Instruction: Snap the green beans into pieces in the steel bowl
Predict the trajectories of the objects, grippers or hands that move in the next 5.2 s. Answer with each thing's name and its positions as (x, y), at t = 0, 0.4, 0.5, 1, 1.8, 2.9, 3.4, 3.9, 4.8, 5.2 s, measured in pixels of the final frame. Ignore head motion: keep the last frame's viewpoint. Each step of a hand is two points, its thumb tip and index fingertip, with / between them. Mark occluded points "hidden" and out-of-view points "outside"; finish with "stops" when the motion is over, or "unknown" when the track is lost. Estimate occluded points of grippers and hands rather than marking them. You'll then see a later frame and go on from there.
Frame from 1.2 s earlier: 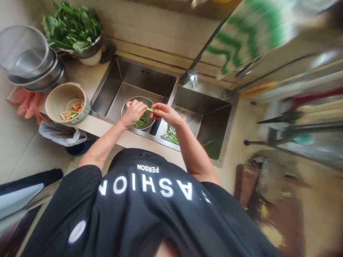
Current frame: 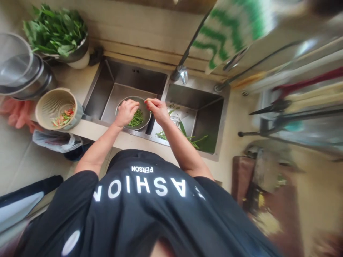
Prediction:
long green bean: hidden hidden hidden hidden hidden hidden hidden (175, 111) (130, 106) (127, 113)
left hand: (137, 108)/(140, 105) (144, 110)/(145, 109) (143, 109)/(144, 109) (138, 104)/(139, 106) (127, 123)/(142, 114) (132, 118)/(138, 110) (133, 106)/(135, 107) (134, 107)/(133, 107) (129, 105)/(126, 101) (127, 117)/(127, 114)
right hand: (147, 100)/(144, 102) (143, 99)/(139, 103) (142, 101)/(140, 103) (137, 101)/(138, 102) (147, 104)/(148, 99) (186, 119)/(185, 119) (168, 117)/(169, 118) (177, 110)/(174, 111) (132, 114)/(131, 110) (129, 116)/(127, 118)

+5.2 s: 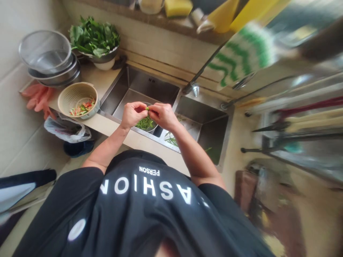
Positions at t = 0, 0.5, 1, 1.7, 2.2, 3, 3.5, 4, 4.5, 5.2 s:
long green bean: (147, 109) (151, 119) (149, 109) (147, 106) (147, 109) (148, 111) (149, 108) (149, 111) (150, 106) (151, 104)

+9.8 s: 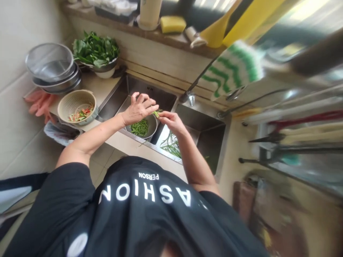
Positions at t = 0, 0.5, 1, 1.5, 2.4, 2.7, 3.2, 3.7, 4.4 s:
long green bean: (157, 114) (151, 115) (156, 105) (153, 106) (146, 113) (147, 116) (144, 111) (146, 114) (146, 114)
left hand: (150, 112)/(155, 109) (150, 115)/(149, 118) (143, 117)/(143, 114) (150, 116)/(150, 117) (145, 118)/(144, 122) (147, 116)/(146, 121) (144, 110)/(142, 112) (141, 111)/(141, 113) (140, 115)/(142, 109)
right hand: (159, 118)/(155, 118) (152, 117)/(150, 120) (160, 108)/(159, 111) unknown

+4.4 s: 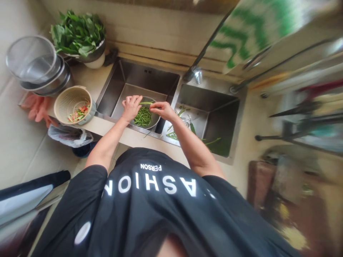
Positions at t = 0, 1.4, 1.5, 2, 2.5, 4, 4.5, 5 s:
long green bean: (146, 104) (159, 108) (155, 106) (152, 109) (157, 109) hidden hidden hidden
left hand: (139, 106)/(141, 99) (143, 110)/(145, 106) (146, 112)/(148, 102) (149, 110)/(149, 112) (146, 105)/(149, 107) (145, 118)/(146, 118) (152, 120)/(151, 120) (144, 109)/(143, 109)
right hand: (150, 110)/(149, 109) (154, 100)/(154, 104) (153, 106)/(152, 105) (154, 111)/(154, 116) (156, 98)/(154, 104) (161, 109)/(158, 106) (204, 123)/(202, 122) (178, 118)/(180, 118)

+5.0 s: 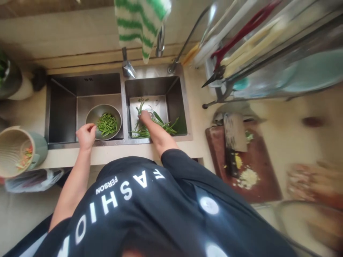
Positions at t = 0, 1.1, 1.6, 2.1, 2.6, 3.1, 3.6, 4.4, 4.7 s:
long green bean: hidden (120, 112) (76, 139) (80, 134) (81, 138) (82, 134) (91, 139) (88, 136) (86, 135)
left hand: (96, 127)/(97, 127) (96, 128)/(96, 126) (72, 138)/(73, 136) (79, 139)/(82, 135) (78, 140)/(79, 137) (85, 139)/(83, 136) (86, 139)/(84, 135) (84, 136)/(82, 132) (86, 137)/(85, 134)
right hand: (139, 117)/(142, 116) (121, 118)/(124, 120) (88, 140)/(87, 136) (84, 136)/(86, 138) (83, 137)/(85, 139) (84, 133)/(86, 133) (86, 133)/(90, 135) (89, 138)/(93, 138) (90, 136)/(92, 138)

